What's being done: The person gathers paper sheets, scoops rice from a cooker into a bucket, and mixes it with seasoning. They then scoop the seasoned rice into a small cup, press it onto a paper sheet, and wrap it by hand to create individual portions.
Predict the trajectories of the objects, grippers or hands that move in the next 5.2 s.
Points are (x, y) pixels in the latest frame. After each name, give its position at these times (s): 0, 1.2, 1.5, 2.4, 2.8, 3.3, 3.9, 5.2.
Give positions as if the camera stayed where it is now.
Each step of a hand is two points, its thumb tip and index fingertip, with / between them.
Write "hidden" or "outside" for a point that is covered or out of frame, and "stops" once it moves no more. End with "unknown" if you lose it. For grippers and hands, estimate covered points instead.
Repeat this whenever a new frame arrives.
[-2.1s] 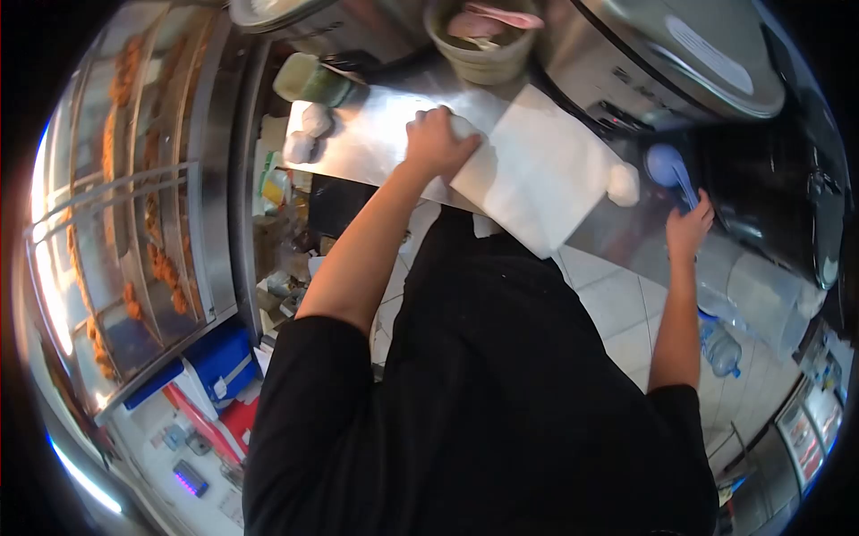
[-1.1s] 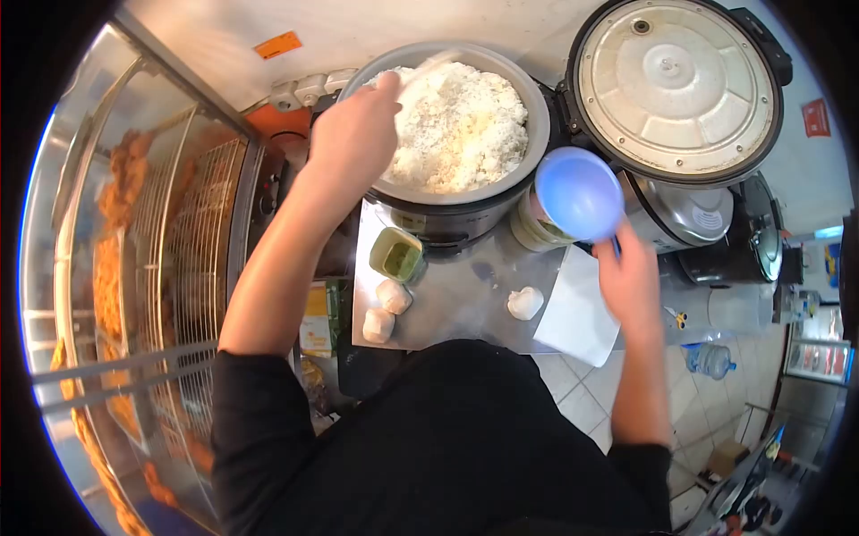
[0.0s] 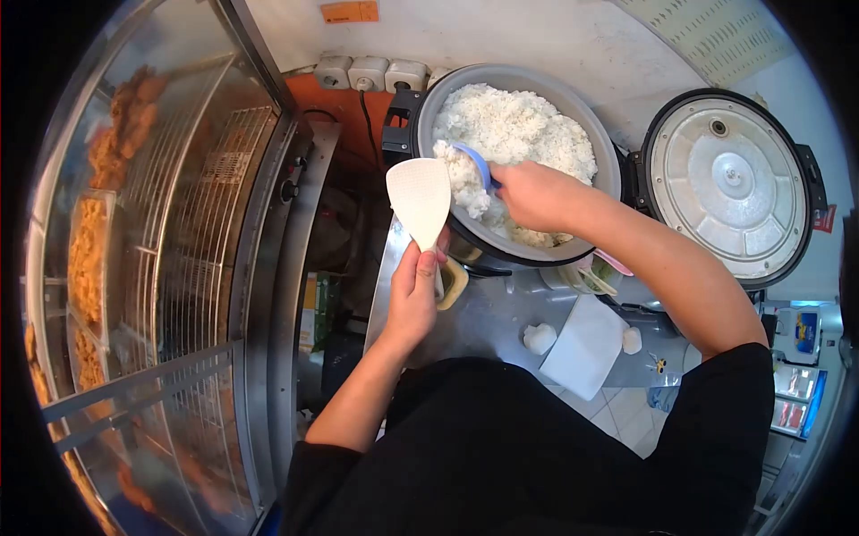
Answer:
blue plastic rice scoop: (472, 165) (583, 151) (584, 157) (594, 179) (653, 296) (590, 351) (662, 336) (660, 336)
white rice paddle: (421, 212) (561, 108) (575, 146) (481, 158) stops
paper-wrapped rice portion: hidden hidden hidden hidden hidden hidden (590, 348) (586, 365)
left hand: (428, 250)/(443, 256) (556, 127)/(527, 137) (565, 169)/(533, 181) (574, 367)/(585, 365) (547, 380)/(548, 376) (544, 380)/(551, 364) (563, 369)/(562, 366) (575, 386)/(574, 382)
right hand: (504, 192)/(492, 177) (595, 194)/(581, 187) (591, 195)/(581, 186) (608, 221)/(598, 234) (663, 326)/(648, 322) (583, 381)/(597, 360) (649, 359)/(664, 349) (611, 380)/(610, 377)

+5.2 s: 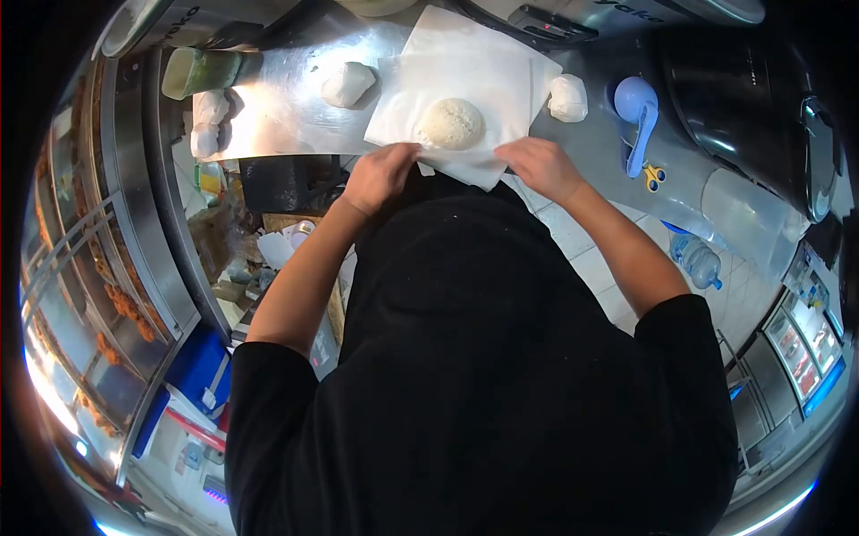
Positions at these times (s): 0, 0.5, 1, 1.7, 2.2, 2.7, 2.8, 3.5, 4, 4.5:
blue plastic rice scoop: (639, 113) (639, 113) (639, 113) (639, 113) (639, 113) (639, 113) (639, 113) (639, 113) (628, 104) (333, 113)
paper-wrapped rice portion: (452, 123) (453, 112) (448, 115) (454, 120) (455, 112) (470, 109) (472, 108) (420, 101) (351, 24) (346, 39)
left hand: (416, 156)/(414, 149) (415, 112)/(400, 112) (413, 72)/(416, 58) (410, 145)/(422, 130) (421, 115)/(414, 108) (466, 121)/(449, 112) (480, 118)/(453, 112) (441, 114)/(427, 86) (368, 36)/(323, 21) unknown
right hand: (506, 156)/(503, 151) (496, 106)/(503, 101) (493, 76)/(483, 63) (500, 142)/(496, 127) (486, 116)/(491, 107) (484, 155)/(485, 129) (486, 155)/(486, 132) (455, 118)/(449, 104) (631, 137)/(653, 121) (350, 123)/(386, 51)

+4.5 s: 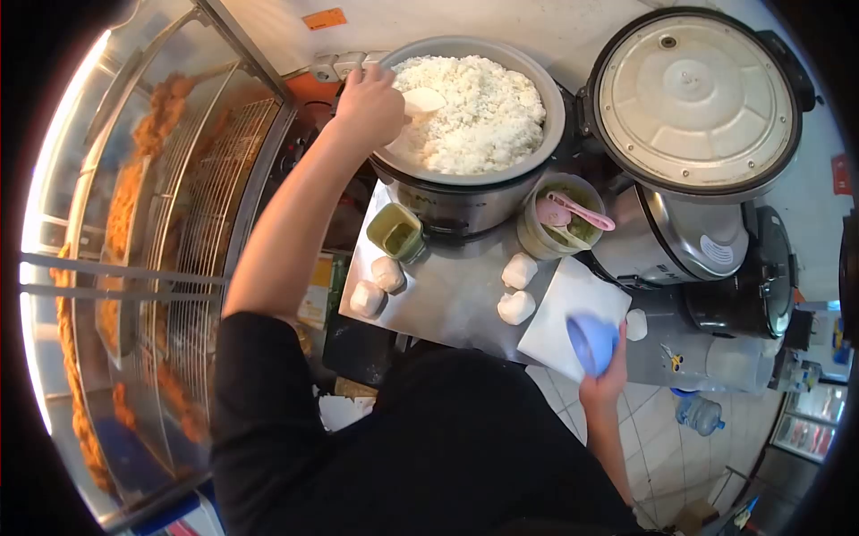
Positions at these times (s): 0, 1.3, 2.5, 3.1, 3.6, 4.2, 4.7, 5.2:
blue plastic rice scoop: (592, 344) (431, 102) (473, 82) (570, 186) (577, 321) (671, 312) stops
white rice paddle: (416, 102) (343, 151) (462, 66) (425, 84) (399, 98) stops
paper-wrapped rice portion: hidden hidden hidden hidden hidden (581, 318) (581, 318) (582, 336)
left hand: (402, 102)/(390, 96) (341, 175)/(356, 180) (428, 84)/(430, 94) (415, 100)/(411, 83) (531, 351)/(541, 338) (543, 350)/(550, 338) (555, 334)/(550, 331) (555, 371)/(561, 365)
right hand: (597, 351)/(623, 320) (436, 101)/(439, 104) (452, 106)/(459, 110) (572, 220)/(552, 239) (580, 354)/(589, 328) (668, 336)/(680, 321) (585, 363)/(587, 349) (605, 373)/(600, 366)

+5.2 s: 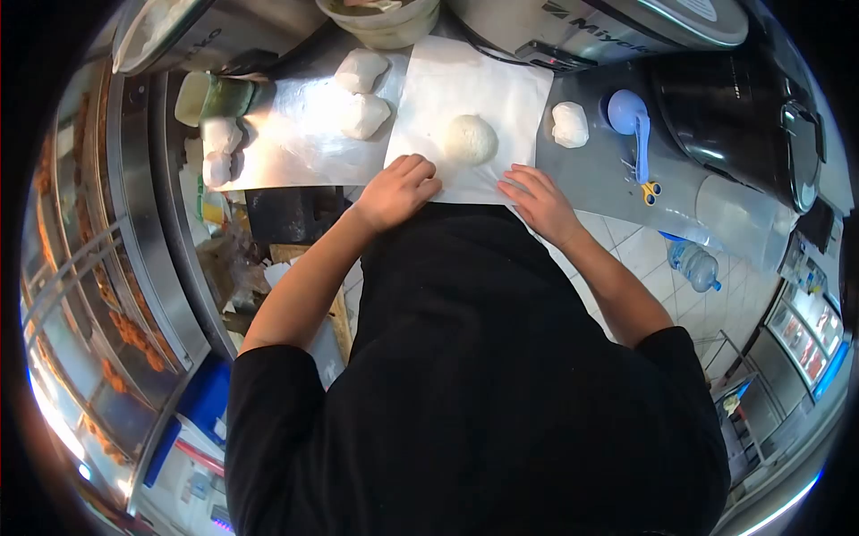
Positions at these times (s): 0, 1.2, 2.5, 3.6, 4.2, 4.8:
paper-wrapped rice portion: (468, 139) (458, 148) (472, 150) (486, 140) (517, 124) (567, 170)
left hand: (427, 194)/(433, 184) (424, 114)/(430, 101) (446, 140)/(444, 138) (491, 167)/(479, 162) (514, 133)/(502, 121) (490, 166)/(482, 141)
right hand: (517, 195)/(504, 182) (504, 111)/(494, 97) (497, 152)/(502, 145) (500, 172)/(509, 146) (533, 141)/(519, 127) (555, 168)/(589, 162)

